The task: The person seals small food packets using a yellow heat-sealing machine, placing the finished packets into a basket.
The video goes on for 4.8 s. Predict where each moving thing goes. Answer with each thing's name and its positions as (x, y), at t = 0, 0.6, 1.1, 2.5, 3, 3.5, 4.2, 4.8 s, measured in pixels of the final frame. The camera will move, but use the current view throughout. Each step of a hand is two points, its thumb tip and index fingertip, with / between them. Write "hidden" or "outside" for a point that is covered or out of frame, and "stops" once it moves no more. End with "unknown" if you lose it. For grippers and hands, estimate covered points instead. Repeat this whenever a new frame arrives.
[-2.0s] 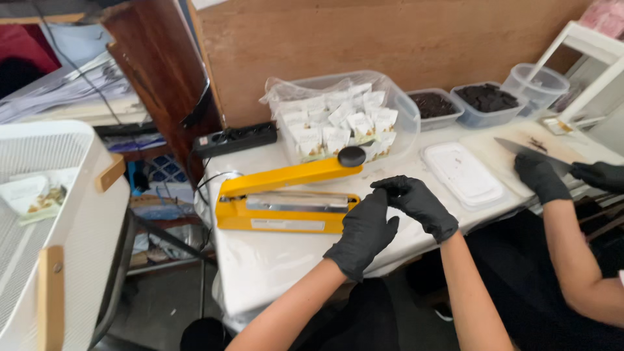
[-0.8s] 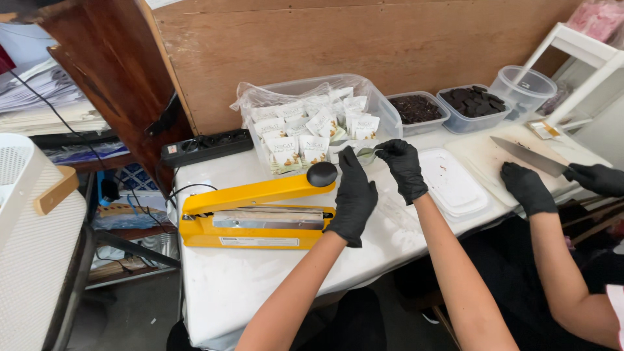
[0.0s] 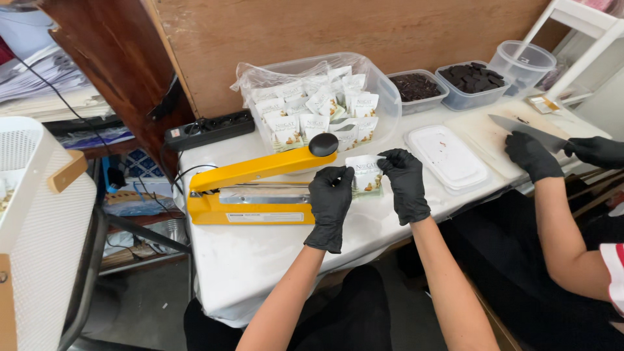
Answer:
white nougat packet: (365, 175) (357, 191) (357, 195) (335, 216) (330, 213) (326, 213) (322, 214) (305, 219)
left hand: (351, 169)/(346, 169) (342, 185)/(334, 183) (338, 186)/(334, 189) (328, 199)/(319, 207) (319, 192)/(313, 198) (322, 196)/(314, 194) (304, 191)/(305, 205) (284, 197)/(284, 202)
right hand: (377, 159)/(381, 153) (362, 176)/(367, 173) (366, 180)/(372, 178) (341, 195)/(343, 192) (336, 190)/(341, 190) (331, 191)/(335, 192) (328, 190)/(329, 191) (317, 200)/(320, 200)

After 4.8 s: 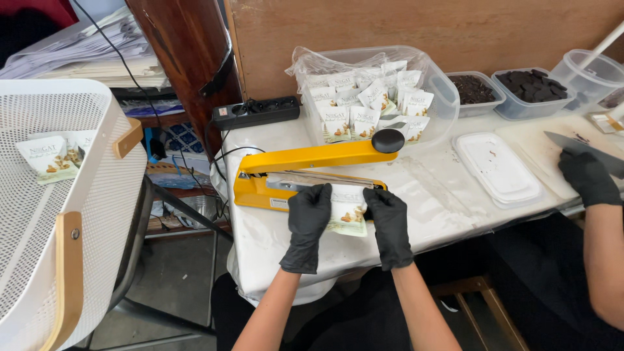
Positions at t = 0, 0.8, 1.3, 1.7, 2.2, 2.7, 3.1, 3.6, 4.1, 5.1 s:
yellow heat sealer lever with black knob: (318, 156) (318, 156) (318, 156) (318, 156) (318, 156) (322, 157) (318, 167) stops
white nougat packet: (347, 210) (331, 195) (333, 197) (330, 198) (333, 196) (333, 196) (334, 199) (335, 199) (335, 200) (343, 200)
left hand: (329, 185)/(327, 189) (324, 196)/(311, 190) (327, 197)/(321, 184) (338, 213)/(320, 183) (328, 213)/(327, 188) (323, 213)/(326, 188) (322, 213)/(326, 188) (320, 215)/(327, 190) (321, 215)/(328, 190) (349, 189)/(346, 166)
right hand: (362, 191)/(364, 192) (325, 216)/(337, 183) (348, 220)/(335, 186) (345, 222)/(336, 188) (345, 222)/(334, 186) (376, 141)/(377, 135) (375, 162)/(382, 158) (380, 165)/(380, 164) (381, 166)/(379, 165) (380, 173)/(378, 157)

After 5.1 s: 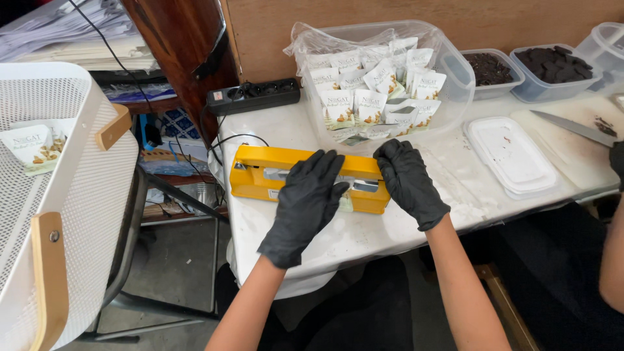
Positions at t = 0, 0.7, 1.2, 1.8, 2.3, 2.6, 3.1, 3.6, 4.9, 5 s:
yellow heat sealer lever with black knob: (314, 162) (314, 161) (315, 162) (314, 163) (314, 162) (314, 161) (314, 161) (314, 161) (318, 149) (318, 149)
left hand: (348, 183)/(344, 158) (350, 180)/(345, 157) (352, 180)/(349, 155) (352, 179)/(351, 151) (350, 179)/(351, 149) (347, 182)/(351, 152) (348, 182)/(354, 150) (348, 183)/(357, 150) (321, 194)/(300, 187) (320, 195)/(298, 187)
right hand: (382, 163)/(380, 146) (390, 166)/(388, 158) (395, 167)/(389, 159) (390, 165)/(386, 157) (390, 163)/(385, 156) (391, 163)/(385, 155) (390, 163)/(384, 154) (389, 163)/(383, 155) (393, 174)/(398, 171) (362, 189)/(367, 180)

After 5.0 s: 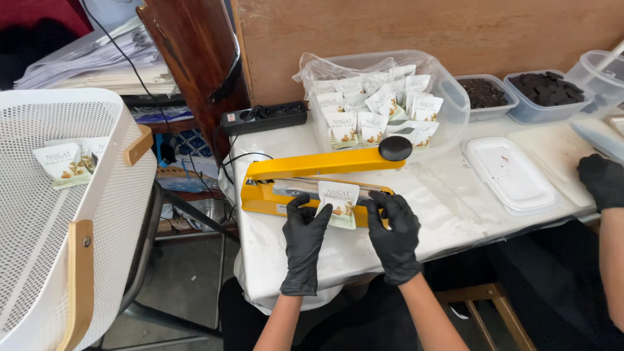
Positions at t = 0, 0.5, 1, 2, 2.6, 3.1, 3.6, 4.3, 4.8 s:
white nougat packet: (338, 205) (338, 206) (338, 207) (356, 224) (368, 233) (362, 218) (356, 215) (361, 214) (347, 212)
left hand: (328, 207)/(307, 200) (331, 210)/(313, 198) (334, 210)/(316, 198) (353, 217)/(346, 206) (360, 227)/(357, 206) (357, 210)/(349, 201) (369, 213)/(351, 199) (369, 215)/(362, 207) (355, 206)/(339, 202)
right hand: (369, 200)/(373, 192) (354, 188)/(354, 180) (354, 190)/(357, 188) (374, 217)/(379, 204) (368, 219)/(375, 228) (366, 209)/(366, 207) (360, 202)/(359, 202) (362, 207)/(363, 202) (348, 219)/(354, 205)

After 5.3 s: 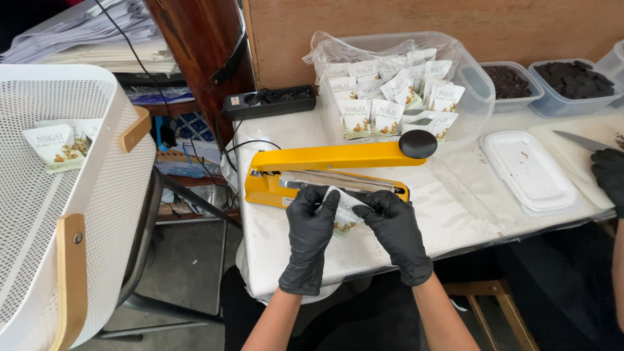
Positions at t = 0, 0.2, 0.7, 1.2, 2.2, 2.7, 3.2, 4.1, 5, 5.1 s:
white nougat packet: (345, 210) (347, 210) (263, 229) (15, 126) (74, 165) (77, 155) (48, 176) stops
white nougat packet: (417, 123) (417, 123) hidden hidden hidden hidden hidden hidden (409, 134) (412, 132)
left hand: (335, 191)/(331, 193) (337, 192)/(335, 193) (255, 213)/(250, 202) (3, 91)/outside (77, 136)/(77, 130) (80, 149)/(74, 142) (63, 190)/(50, 197) (404, 97)/(396, 97) (401, 135)/(403, 125) (405, 130)/(407, 122)
right hand: (350, 206)/(356, 195) (357, 204)/(362, 197) (282, 205)/(293, 197) (38, 113)/(48, 111) (86, 149)/(92, 149) (120, 163)/(80, 168) (86, 155)/(74, 162) (425, 94)/(419, 90) (423, 129)/(427, 120) (426, 126)/(431, 119)

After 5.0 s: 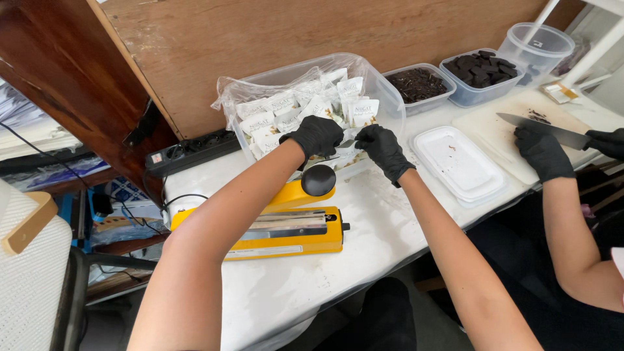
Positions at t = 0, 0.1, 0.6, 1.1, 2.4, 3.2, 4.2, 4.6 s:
white nougat packet: (346, 149) (347, 147) (351, 118) (315, 215) (306, 251) (299, 249) (298, 265) (290, 265)
left hand: (335, 154)/(334, 144) (335, 149)/(336, 141) (341, 95)/(333, 91) (322, 213)/(313, 195) (284, 243)/(276, 240) (263, 248)/(258, 253) (288, 249)/(286, 256) (275, 242)/(275, 256)
right hand: (355, 143)/(356, 134) (356, 140)/(359, 133) (377, 102)/(382, 99) (320, 197)/(330, 189) (301, 232)/(312, 217) (318, 228)/(324, 225) (310, 240)/(313, 246) (300, 235)/(308, 243)

